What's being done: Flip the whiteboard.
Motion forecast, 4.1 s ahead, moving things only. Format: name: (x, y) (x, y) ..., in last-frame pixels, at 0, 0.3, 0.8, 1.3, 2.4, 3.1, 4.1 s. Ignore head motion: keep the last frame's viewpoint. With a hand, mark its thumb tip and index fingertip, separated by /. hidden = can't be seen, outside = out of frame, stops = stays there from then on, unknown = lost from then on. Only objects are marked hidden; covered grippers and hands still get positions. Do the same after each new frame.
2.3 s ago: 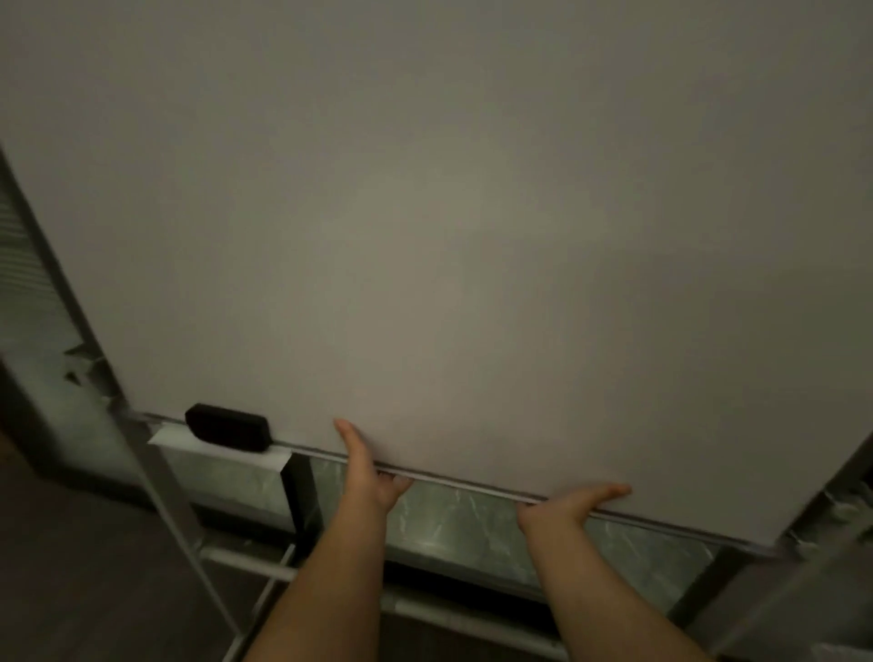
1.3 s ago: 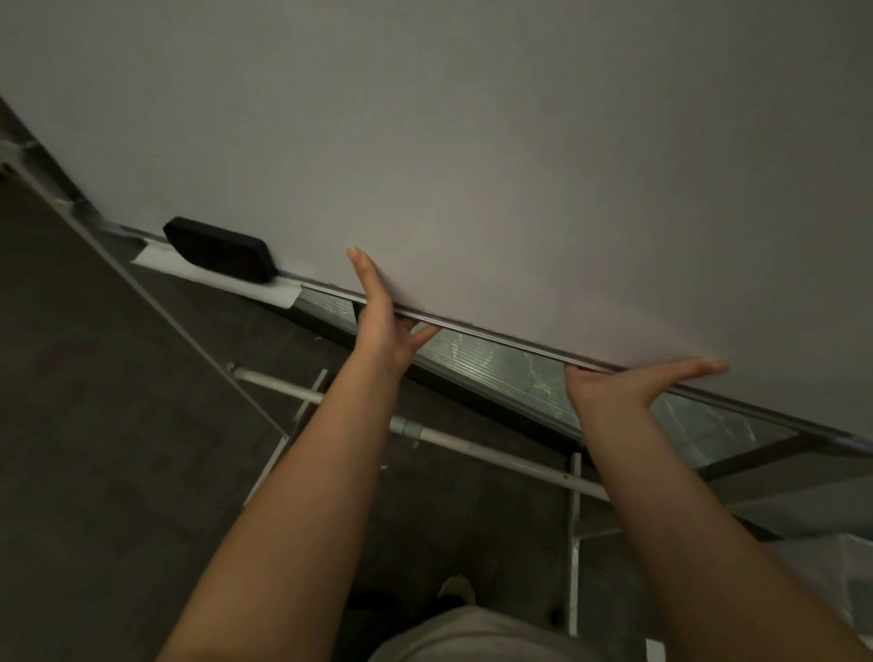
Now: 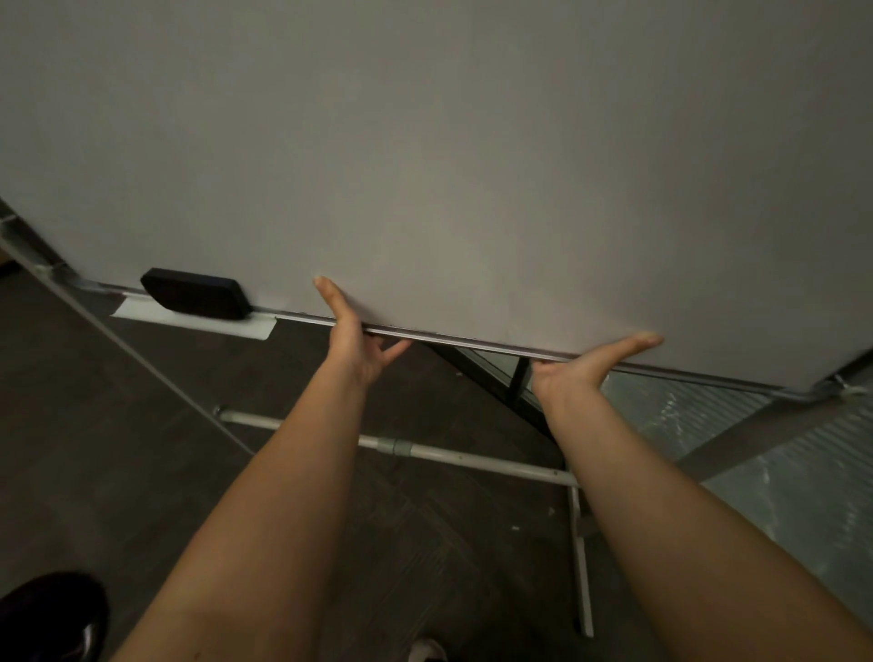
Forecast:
whiteboard on wheeled stand: (450, 164) (379, 148) (266, 101) (185, 79) outside outside outside
left hand: (325, 273)/(368, 292) (268, 261)/(317, 279) (170, 224)/(226, 241) (113, 194)/(164, 212) outside/(32, 184) outside outside
right hand: (653, 325)/(599, 313) (575, 290)/(535, 284) (442, 207)/(419, 228) (358, 150)/(340, 171) (196, 92)/(190, 116) (134, 67)/(139, 94) (76, 32)/(89, 64)

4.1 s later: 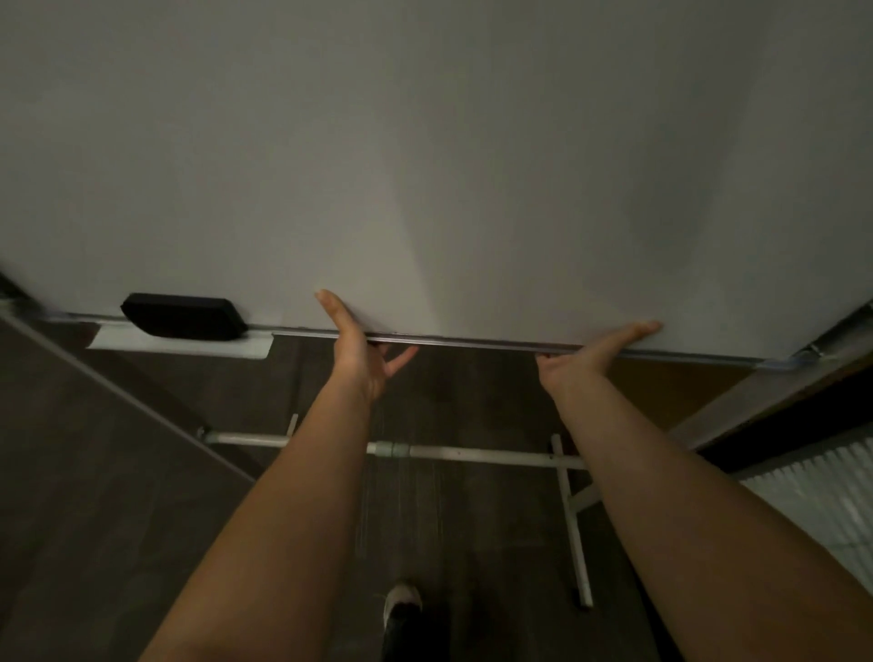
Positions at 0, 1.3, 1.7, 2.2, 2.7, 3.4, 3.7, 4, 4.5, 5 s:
whiteboard on wheeled stand: (436, 166) (413, 45) (392, 29) outside outside outside outside stops
left hand: (327, 285)/(366, 301) (345, 129)/(365, 153) (342, 113)/(361, 134) (325, 76)/(345, 107) (335, 54)/(351, 88) (355, 36)/(368, 63) (355, 37)/(367, 65) (355, 38)/(367, 71) (355, 49)/(367, 91) (405, 9)/(373, 14)
right hand: (649, 311)/(597, 318) (547, 130)/(524, 157) (527, 98)/(506, 126) (493, 68)/(480, 97) (488, 50)/(480, 83) (501, 35)/(493, 70) (500, 40)/(493, 74) (499, 38)/(492, 72) (501, 34)/(488, 53) (471, 38)/(472, 79)

